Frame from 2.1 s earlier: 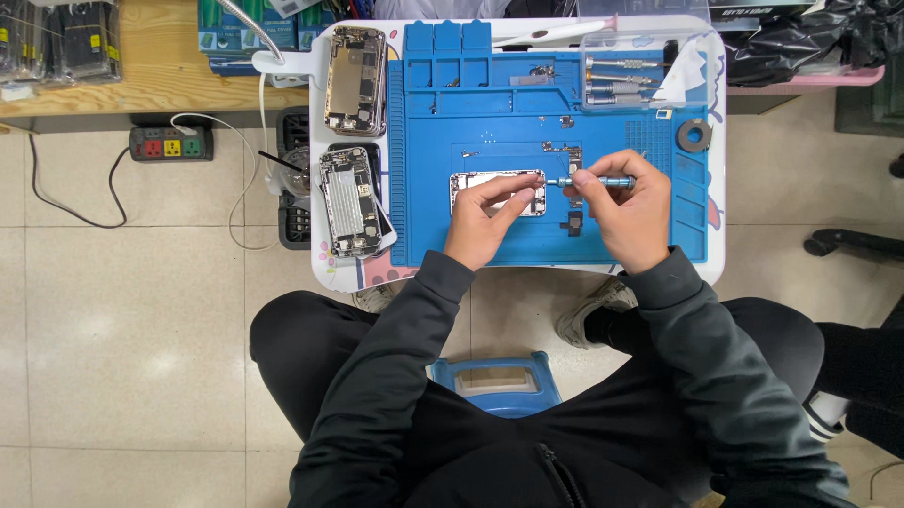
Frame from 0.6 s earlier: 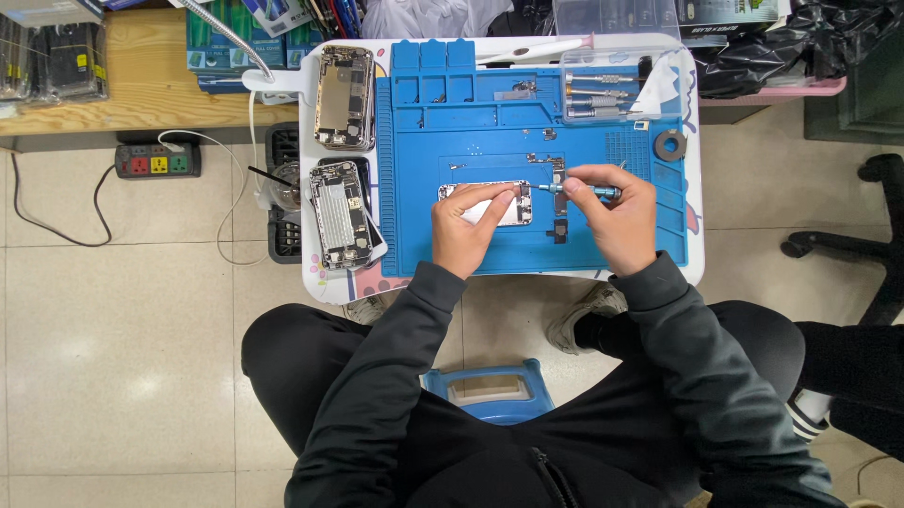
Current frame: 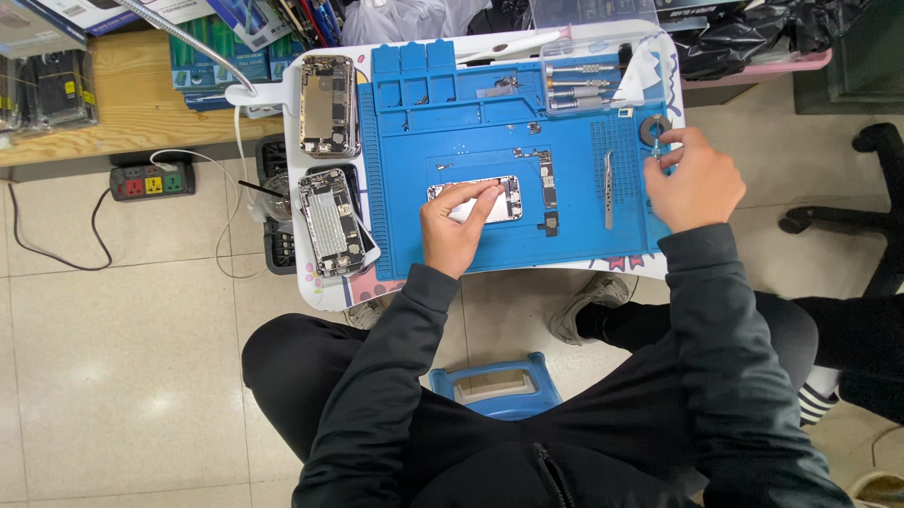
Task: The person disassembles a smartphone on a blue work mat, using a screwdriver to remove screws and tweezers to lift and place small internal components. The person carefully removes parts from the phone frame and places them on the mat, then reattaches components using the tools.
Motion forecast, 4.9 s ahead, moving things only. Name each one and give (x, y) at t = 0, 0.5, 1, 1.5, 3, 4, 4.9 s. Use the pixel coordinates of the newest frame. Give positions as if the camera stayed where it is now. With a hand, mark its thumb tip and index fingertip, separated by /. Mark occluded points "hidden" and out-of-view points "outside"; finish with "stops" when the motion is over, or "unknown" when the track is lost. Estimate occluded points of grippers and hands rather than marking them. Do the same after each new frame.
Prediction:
curved metal tweezers: (607, 190) (607, 190) (607, 190) (608, 190) (622, 179) (597, 203) (587, 215)
left hand: (495, 191)/(500, 185) (495, 190)/(501, 184) (495, 191)/(499, 184) (496, 192)/(501, 185) (502, 197)/(507, 190) (519, 211)/(525, 204) (519, 213)/(525, 208)
right hand: (655, 158)/(664, 141) (658, 167)/(669, 148) (658, 170)/(671, 147) (603, 173)/(613, 167) (609, 156)/(607, 142) (559, 199)/(561, 194) (542, 207)/(546, 204)

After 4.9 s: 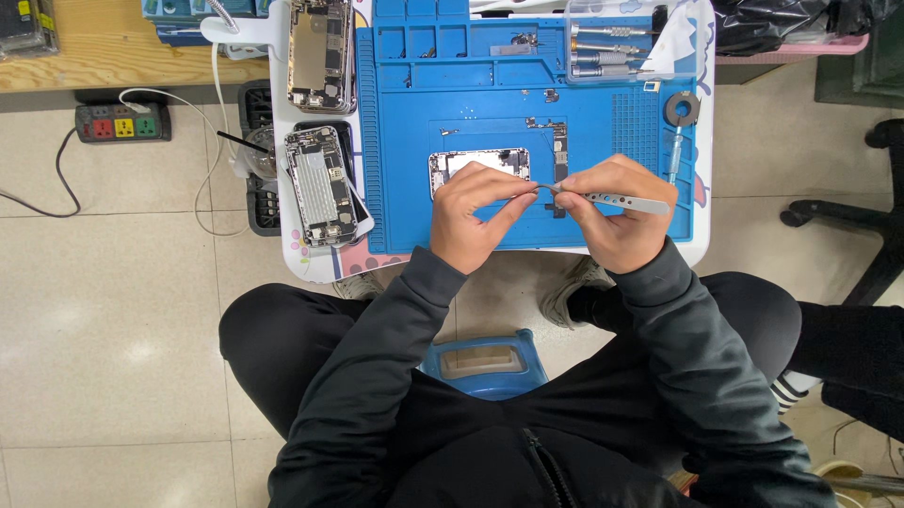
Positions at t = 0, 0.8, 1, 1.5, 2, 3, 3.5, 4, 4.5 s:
curved metal tweezers: (605, 199) (598, 201) (596, 200) (592, 205) (589, 206) (610, 219) (562, 229) (554, 231) (553, 230)
left hand: (531, 192)/(538, 187) (532, 192)/(537, 186) (531, 189)/(540, 186) (537, 196)/(539, 183) (536, 200)/(536, 193) (490, 206)/(497, 194) (492, 213)/(499, 199) (497, 217)/(501, 202) (503, 224)/(500, 202)
right hand: (558, 188)/(562, 185) (554, 190)/(556, 189) (553, 190)/(553, 192) (553, 195)/(553, 196) (548, 198)/(548, 199) (583, 209)/(577, 217) (539, 220)/(534, 224) (533, 221)/(528, 223) (530, 223)/(527, 225)

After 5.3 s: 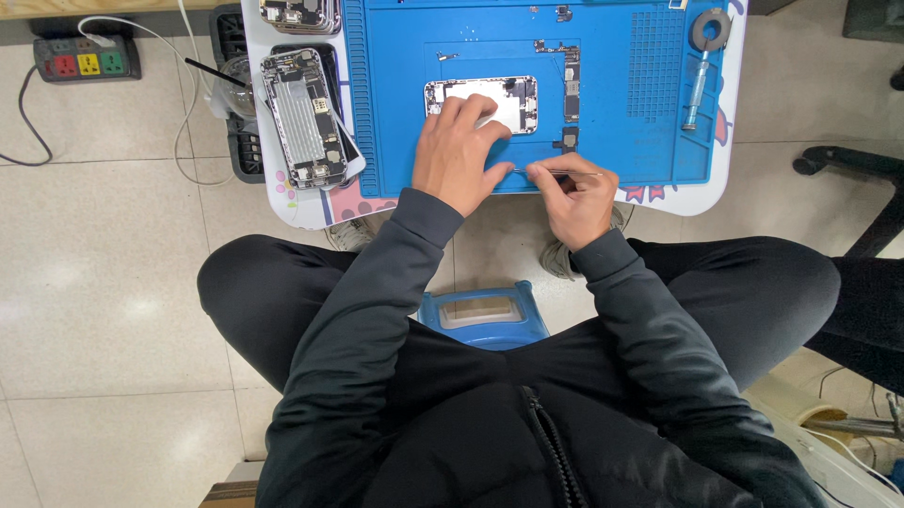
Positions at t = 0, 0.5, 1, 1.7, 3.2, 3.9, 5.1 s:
curved metal tweezers: (557, 172) (556, 172) (556, 171) (555, 172) (565, 168) (587, 153) (552, 166)
right hand: (534, 163)/(532, 165) (536, 162)/(532, 163) (537, 161)/(532, 163) (534, 161)/(532, 165) (544, 155)/(540, 162) (561, 145)/(558, 141) (535, 162)/(529, 160)

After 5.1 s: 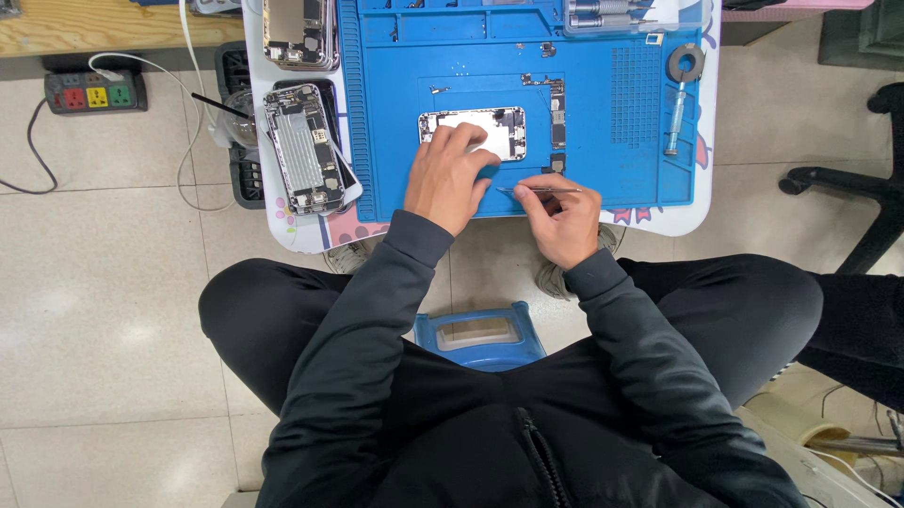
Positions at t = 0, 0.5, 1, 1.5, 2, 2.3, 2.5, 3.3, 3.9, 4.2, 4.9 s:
curved metal tweezers: (541, 190) (539, 190) (541, 196) (540, 196) (543, 193) (544, 193) (543, 195) (569, 183) (635, 134) (627, 134) (622, 138)
left hand: (485, 179)/(493, 164) (484, 180)/(493, 165) (485, 179)/(494, 164) (486, 179)/(493, 165) (485, 180)/(494, 166) (485, 181)/(493, 165) (484, 182)/(493, 166) (485, 181)/(494, 165) (504, 169)/(499, 150) (515, 167)/(504, 148) (519, 164)/(508, 145)
right hand: (525, 187)/(520, 185) (524, 188)/(519, 186) (520, 194)/(518, 191) (521, 194)/(517, 191) (527, 189)/(520, 188) (526, 190)/(520, 189) (525, 190)/(520, 188) (548, 170)/(545, 171) (633, 130)/(638, 108) (621, 142)/(630, 113) (680, 121)/(693, 127)

